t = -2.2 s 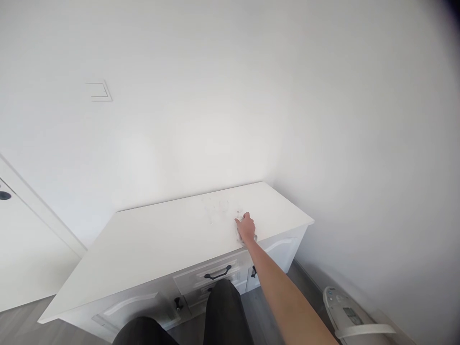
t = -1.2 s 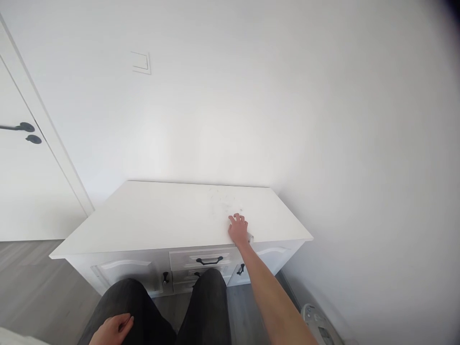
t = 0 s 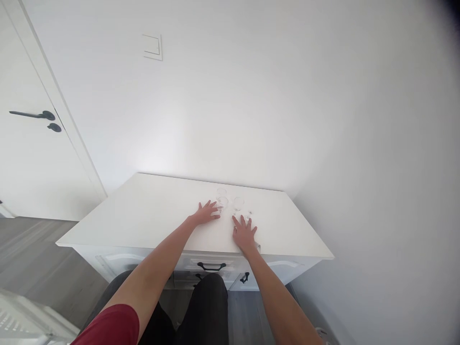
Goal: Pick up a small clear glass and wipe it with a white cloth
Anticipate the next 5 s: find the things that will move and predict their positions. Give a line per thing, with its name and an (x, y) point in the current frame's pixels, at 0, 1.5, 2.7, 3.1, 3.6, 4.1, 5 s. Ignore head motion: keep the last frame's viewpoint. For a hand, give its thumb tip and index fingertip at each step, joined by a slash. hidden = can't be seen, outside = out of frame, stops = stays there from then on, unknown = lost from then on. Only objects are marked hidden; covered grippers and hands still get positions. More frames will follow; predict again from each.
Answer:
small clear stemmed glass: (237, 206) (168, 198) stops
small clear stemmed glass: (222, 204) (152, 198) stops
small clear stemmed glass: (222, 194) (153, 188) stops
small clear stemmed glass: (251, 208) (251, 208) (225, 204) (169, 215) (147, 215) (133, 219) (133, 219)
white cloth: (256, 247) (199, 209) (236, 236) (197, 244) (179, 244) (190, 244) (193, 228)
left hand: (220, 216)/(222, 208) (154, 210)/(163, 207) (144, 219)/(145, 210) (129, 214)/(125, 209) (130, 215)/(126, 211) stops
right hand: (236, 229)/(234, 217) (178, 212)/(168, 211) (220, 223)/(217, 213) (174, 240)/(165, 227) (153, 240)/(145, 228) (170, 237)/(164, 224) (174, 220)/(168, 211)

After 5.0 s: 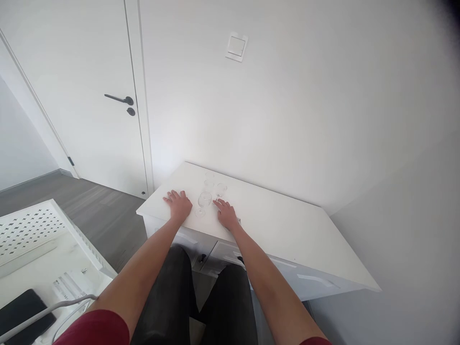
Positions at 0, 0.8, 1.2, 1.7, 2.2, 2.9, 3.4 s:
small clear stemmed glass: (221, 191) (226, 194) (226, 193) (231, 200) (236, 205) (243, 216) (237, 219)
white cloth: (237, 222) (238, 222) (238, 221) (240, 232) (244, 237) hidden hidden
left hand: (185, 199)/(181, 195) (185, 198)/(182, 195) (185, 198)/(182, 194) (183, 217)/(185, 211) (219, 226)/(222, 227) (236, 226)/(233, 216) (234, 221)/(231, 215)
right hand: (221, 211)/(214, 202) (221, 210)/(216, 205) (220, 209)/(217, 204) (224, 214)/(222, 210) (229, 217)/(226, 217) (228, 228)/(221, 224) (233, 240)/(230, 245)

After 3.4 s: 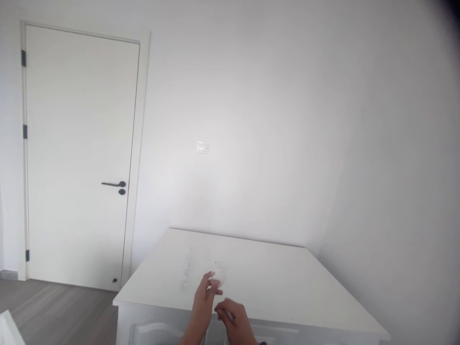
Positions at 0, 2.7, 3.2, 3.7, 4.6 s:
small clear stemmed glass: (218, 275) outside outside outside outside
left hand: (217, 278)/(216, 274) (199, 333)/outside unknown

